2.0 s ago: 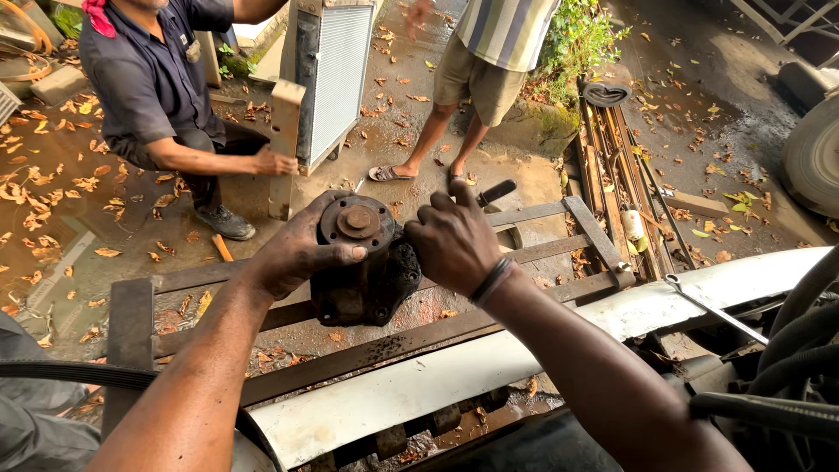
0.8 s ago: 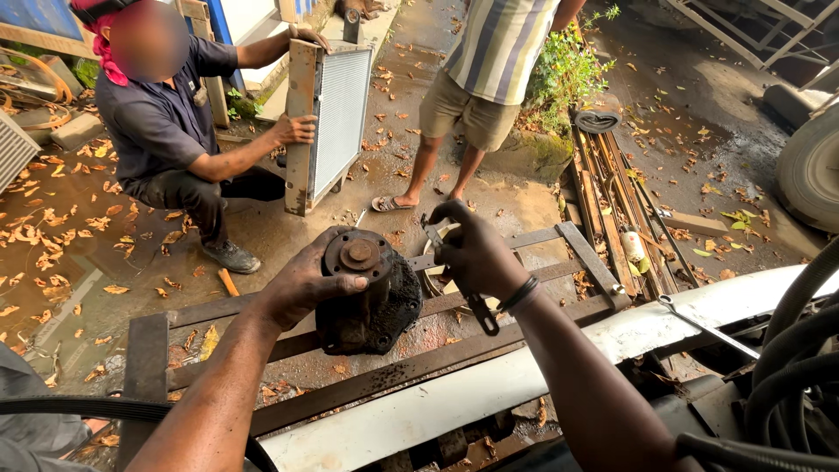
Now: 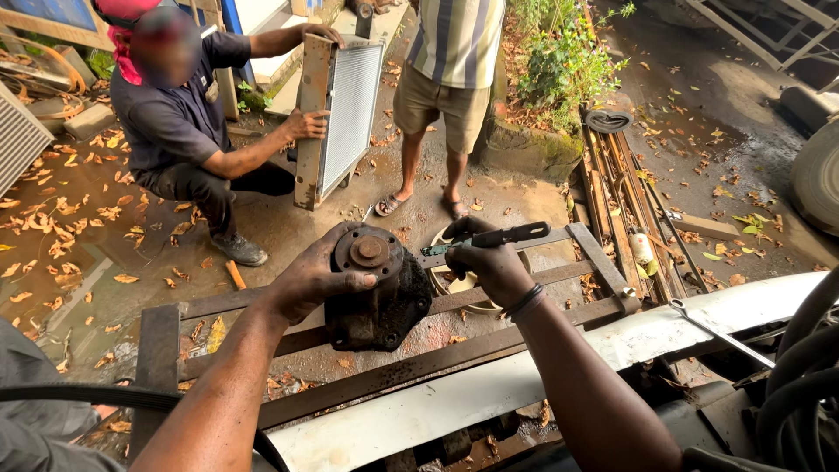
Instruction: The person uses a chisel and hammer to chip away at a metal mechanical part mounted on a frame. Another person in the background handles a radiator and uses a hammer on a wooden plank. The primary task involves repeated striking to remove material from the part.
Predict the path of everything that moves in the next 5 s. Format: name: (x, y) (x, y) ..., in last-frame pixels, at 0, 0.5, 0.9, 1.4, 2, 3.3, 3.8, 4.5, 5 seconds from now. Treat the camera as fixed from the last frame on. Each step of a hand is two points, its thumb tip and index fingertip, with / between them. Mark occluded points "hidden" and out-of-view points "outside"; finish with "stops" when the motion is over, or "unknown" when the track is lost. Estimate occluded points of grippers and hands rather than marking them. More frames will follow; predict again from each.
black-handled metal scraper: (485, 240) (465, 238) (454, 238) (450, 237) (458, 227) (451, 227) (452, 236) (453, 236) (452, 244)
right hand: (450, 251)/(447, 238) (435, 251)/(430, 246) (427, 251)/(423, 248) (425, 261)/(422, 255) (433, 243)/(426, 234) (429, 247)/(423, 245) (425, 260)/(422, 258) (426, 256)/(421, 253) (419, 270)/(414, 266)

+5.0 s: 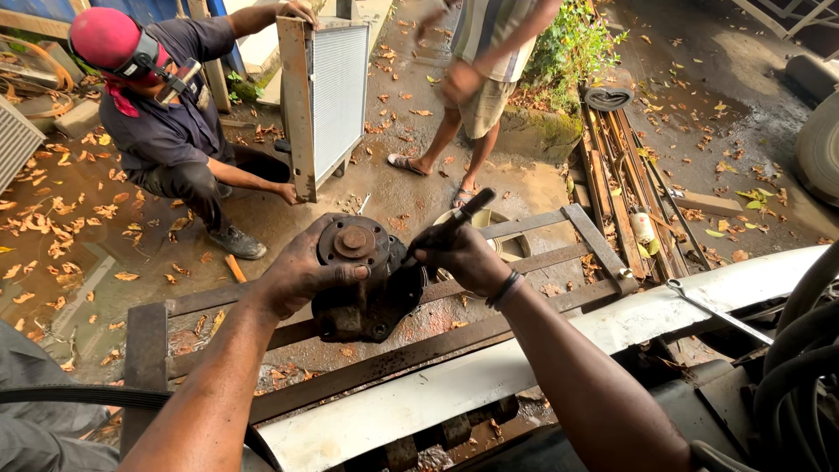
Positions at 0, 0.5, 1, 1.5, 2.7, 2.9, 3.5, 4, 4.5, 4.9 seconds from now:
black-handled metal scraper: (447, 228) (444, 226) (435, 234) (427, 236) (435, 229) (435, 230) (426, 227) (435, 216) (443, 228) (444, 232)
left hand: (362, 276)/(359, 227) (364, 277)/(361, 228) (359, 279)/(361, 228) (357, 278)/(360, 227) (372, 290)/(361, 212) stops
right hand: (415, 256)/(410, 252) (419, 251)/(413, 245) (407, 255)/(403, 250) (409, 250)/(394, 242) (400, 250)/(400, 256) (402, 251)/(404, 259) (399, 251)/(396, 255) (406, 246)/(408, 251) (409, 264)/(411, 260) (408, 258)/(406, 255)

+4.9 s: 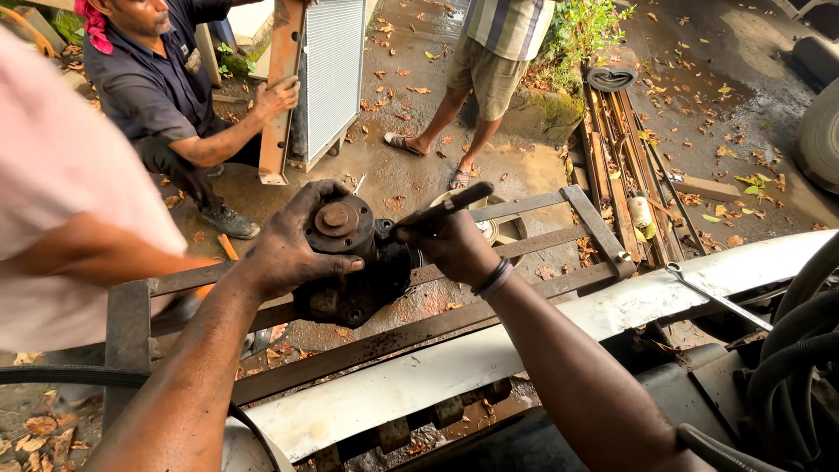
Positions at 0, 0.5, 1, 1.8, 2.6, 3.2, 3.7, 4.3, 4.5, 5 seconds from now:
greasy metal water pump: (349, 260) (348, 257) (348, 259) (337, 256) (335, 256) (331, 254) (323, 245) stops
black-handled metal scraper: (438, 210) (437, 187) (431, 184) (422, 176) (420, 183) (424, 203) (417, 216) (403, 244) (413, 235) (409, 229)
left hand: (360, 272)/(346, 191) (359, 268)/(345, 190) (357, 269)/(346, 194) (315, 269)/(324, 187) (314, 265)/(320, 188) (312, 253)/(314, 184) (306, 229)/(306, 182) (299, 220)/(307, 182) stops
right hand: (401, 237)/(399, 234) (389, 217)/(391, 223) (389, 217)/(393, 224) (379, 204)/(380, 200) (383, 199)/(376, 203) (372, 214)/(376, 212) (363, 208)/(360, 213) (350, 230)/(353, 228) (354, 223)/(353, 225) (357, 218)/(362, 228)

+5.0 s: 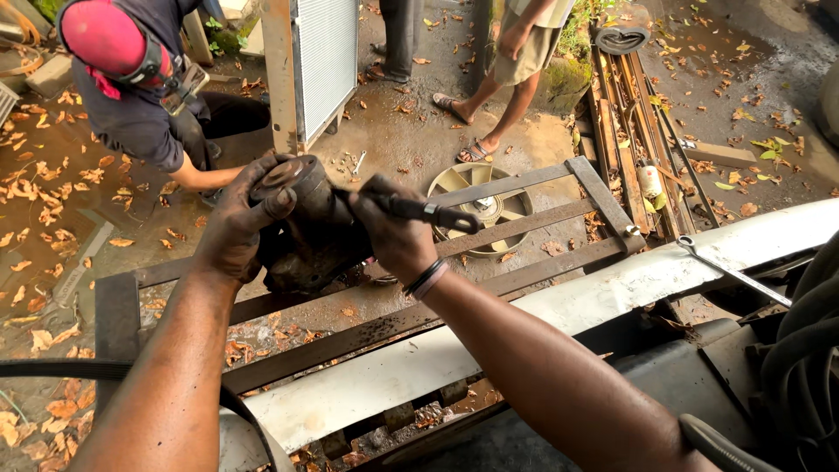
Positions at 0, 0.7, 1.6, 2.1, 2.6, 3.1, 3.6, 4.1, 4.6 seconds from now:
greasy metal water pump: (309, 224) (323, 228) (363, 244) (370, 241) (366, 245) (369, 243) (375, 243) (368, 245) (366, 250)
black-handled metal scraper: (406, 208) (441, 176) (464, 184) (468, 202) (469, 226) (460, 233) (472, 231) (468, 234) (482, 234)
left hand: (286, 198)/(297, 160) (301, 203)/(305, 162) (384, 249)/(356, 175) (396, 246)/(357, 171) (393, 249)/(360, 182) (396, 246)/(353, 173) (398, 247)/(360, 179) (403, 253)/(355, 178) (402, 252)/(353, 188)
right hand: (352, 198)/(357, 208) (385, 193)/(381, 197) (419, 215)/(425, 217) (419, 227)/(420, 231) (406, 251)/(408, 255) (414, 234)/(412, 232) (418, 235)/(420, 233) (412, 245)/(412, 250) (418, 252)/(413, 253)

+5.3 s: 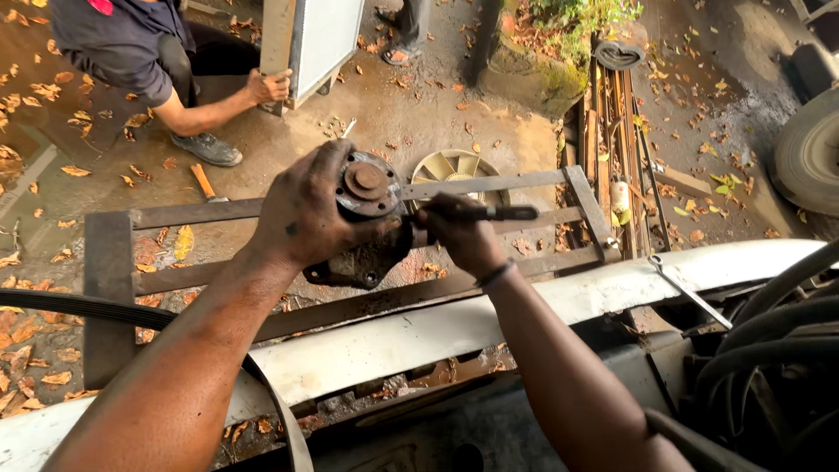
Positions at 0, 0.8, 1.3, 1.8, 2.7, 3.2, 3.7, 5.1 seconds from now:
black-handled metal scraper: (475, 214) (483, 233) (476, 238) (475, 233) (469, 226) (468, 233) (471, 234) (476, 229)
right hand: (424, 219)/(420, 220) (416, 237)/(417, 243) (415, 243)/(418, 249) (413, 246)/(414, 256) (411, 241)/(411, 246) (420, 238)/(422, 243) (424, 250)/(425, 254) (415, 232)/(413, 237)

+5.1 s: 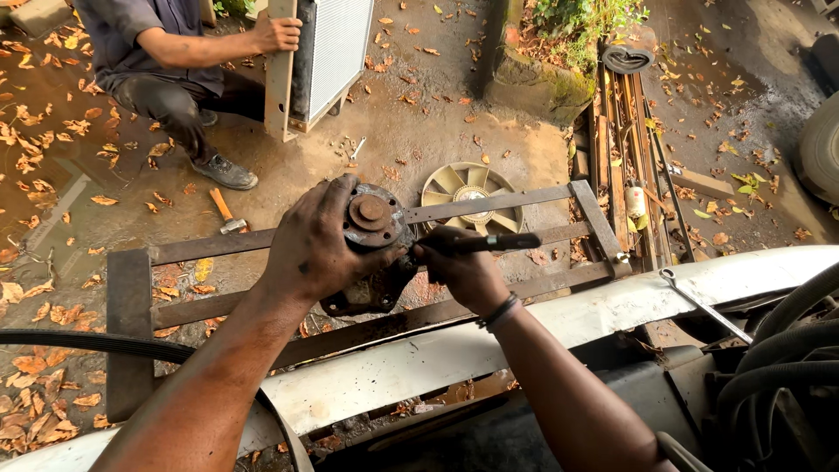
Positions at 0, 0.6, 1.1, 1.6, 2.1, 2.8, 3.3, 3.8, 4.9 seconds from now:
greasy metal water pump: (370, 248) (372, 251) (370, 252) (371, 248) (369, 249) (367, 248) (365, 248) (365, 246) (351, 247)
black-handled metal scraper: (477, 244) (461, 272) (461, 256) (471, 271) (463, 256) (461, 235) (446, 278) (451, 258) (470, 238)
left hand: (403, 256)/(351, 178) (396, 251)/(360, 182) (395, 247)/(359, 183) (397, 244)/(360, 183) (396, 245)/(360, 189) (396, 244)/(359, 188) (394, 242)/(356, 183) (393, 241)/(357, 183) (366, 229)/(350, 177)
right hand: (417, 250)/(416, 255) (397, 282)/(399, 282) (404, 260)/(407, 266) (409, 282)/(413, 288) (405, 267)/(407, 274) (406, 243)/(404, 245) (383, 282)/(390, 288) (390, 270)/(397, 268) (394, 251)/(391, 242)

